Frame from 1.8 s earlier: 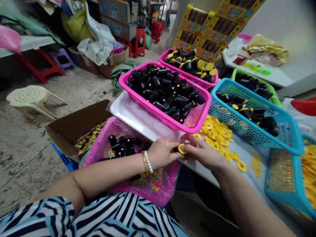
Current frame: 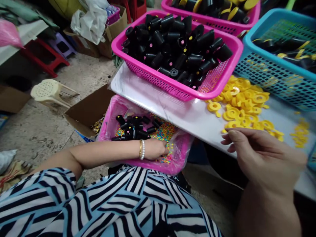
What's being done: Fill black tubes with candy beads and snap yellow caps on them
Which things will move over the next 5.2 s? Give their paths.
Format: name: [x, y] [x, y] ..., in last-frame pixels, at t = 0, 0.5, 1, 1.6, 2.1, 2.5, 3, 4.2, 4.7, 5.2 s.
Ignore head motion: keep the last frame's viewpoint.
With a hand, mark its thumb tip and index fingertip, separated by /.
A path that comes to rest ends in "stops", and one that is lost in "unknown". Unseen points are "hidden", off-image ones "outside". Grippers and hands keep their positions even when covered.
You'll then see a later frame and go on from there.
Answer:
black plastic tube: hidden [161, 147] [162, 139] [177, 140] [190, 121] [190, 121] [191, 120] hidden [166, 149] [163, 146]
yellow plastic cap: hidden hidden hidden hidden [208, 113] [208, 113] [208, 113] [201, 120] stops
left hand: [162, 156]/[163, 154] [160, 155]/[167, 147] [160, 148]/[164, 141] [178, 143]/[187, 138] [193, 129]/[195, 115] [191, 124]/[194, 119] [195, 126]/[195, 117] [162, 145]/[163, 144] [163, 153]/[171, 148] [161, 150]/[166, 144]
right hand: [231, 129]/[228, 129] [206, 134]/[205, 133] [212, 134]/[210, 133] [202, 113]/[202, 112] [208, 112]/[212, 104] [213, 113]/[216, 109] [214, 114]/[230, 107] [201, 118]/[207, 111] stops

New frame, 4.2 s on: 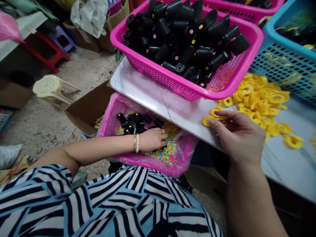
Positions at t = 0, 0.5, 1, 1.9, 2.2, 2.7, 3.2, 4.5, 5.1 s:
black plastic tube: hidden [168, 150] [165, 147] [164, 145] [163, 144] [191, 120] [187, 120] stops
yellow plastic cap: [208, 121] [210, 122] [209, 122] [209, 122] [208, 122] [223, 128] [195, 120] stops
left hand: [164, 146]/[165, 145] [165, 154]/[173, 150] [163, 151]/[168, 145] [164, 145]/[163, 143] [162, 148]/[166, 143] [189, 126]/[196, 117] [192, 127]/[197, 120] [200, 129]/[197, 121] [196, 129]/[196, 123]
right hand: [208, 120]/[215, 112] [210, 120]/[216, 113] [209, 120]/[215, 114] [210, 120]/[216, 114] [209, 121]/[215, 114] [227, 124]/[227, 122] [195, 115]/[199, 118] [192, 120]/[199, 120] [191, 121]/[195, 116]

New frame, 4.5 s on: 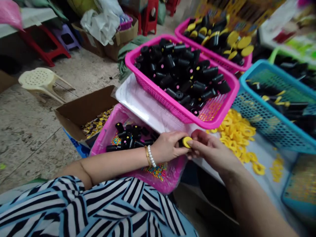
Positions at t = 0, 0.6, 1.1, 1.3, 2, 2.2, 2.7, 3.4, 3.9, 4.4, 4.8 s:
black plastic tube: hidden hidden hidden hidden [153, 163] [156, 171] [156, 169] [157, 161] [189, 141] [183, 138] [183, 137]
yellow plastic cap: hidden hidden hidden hidden [232, 162] [233, 162] [235, 167] [226, 165] [211, 149] [191, 141] [191, 142]
left hand: [191, 150]/[189, 142] [188, 150]/[189, 144] [169, 153]/[171, 150] [151, 166]/[151, 163] [155, 164]/[155, 163] [155, 172]/[161, 168] [154, 168]/[161, 165] [158, 167]/[164, 160] [188, 145]/[193, 139] [186, 143]/[191, 137] [195, 140]/[192, 141]

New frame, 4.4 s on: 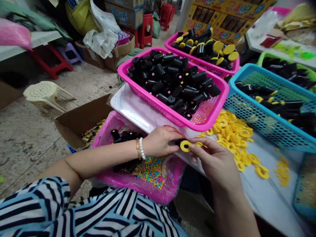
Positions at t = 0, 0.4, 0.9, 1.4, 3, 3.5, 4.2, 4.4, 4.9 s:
black plastic tube: hidden hidden hidden hidden hidden [152, 168] [152, 167] [155, 168] [165, 169]
yellow plastic cap: [201, 140] [201, 140] [201, 140] [201, 140] [201, 140] [201, 140] [201, 140] [198, 138] [193, 141]
left hand: [181, 147]/[186, 141] [190, 143]/[188, 146] [188, 151]/[187, 142] [186, 150]/[186, 145] [154, 177]/[152, 176] [153, 171]/[156, 170] [153, 172]/[158, 166] [151, 166]/[150, 165] [165, 174]/[173, 170]
right hand: [190, 145]/[190, 142] [186, 140]/[190, 141] [198, 142]/[193, 143] [191, 144]/[187, 144] [220, 153]/[219, 150] [217, 154]/[216, 151] [203, 146]/[208, 137] [195, 142]/[199, 137] [191, 142]/[196, 140]

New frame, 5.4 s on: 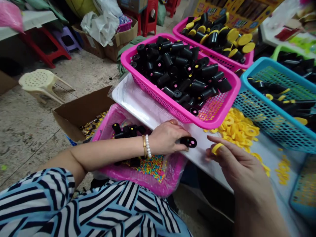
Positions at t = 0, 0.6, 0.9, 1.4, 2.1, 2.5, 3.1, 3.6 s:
black plastic tube: [189, 142] [189, 144] [185, 143] [185, 143] [187, 144] [186, 144] [183, 142] [185, 146]
yellow plastic cap: [217, 149] [200, 147] [190, 144] [191, 143] [194, 143] [193, 144] [190, 143] [191, 145]
left hand: [189, 148]/[190, 140] [190, 149]/[191, 142] [190, 148]/[190, 141] [190, 148]/[190, 141] [191, 150]/[188, 141] [191, 150]/[187, 142] [197, 147]/[194, 139] [196, 151]/[192, 143]
right hand: [214, 146]/[206, 139] [200, 144]/[199, 136] [192, 141]/[196, 136] [193, 137]/[198, 143] [194, 138]/[201, 143] [193, 138]/[200, 142] [193, 136]/[197, 143] [191, 143]/[196, 144]

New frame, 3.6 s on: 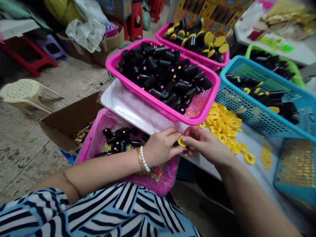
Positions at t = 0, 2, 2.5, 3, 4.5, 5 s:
yellow plastic cap: [182, 141] [276, 114] hidden hidden hidden hidden
yellow plastic cap: hidden hidden [229, 155] hidden hidden [201, 145]
left hand: [187, 146]/[183, 139] [140, 157]/[141, 157] [149, 169]/[150, 168] [152, 174]/[149, 173] [156, 127]/[164, 121] [152, 164]/[153, 162]

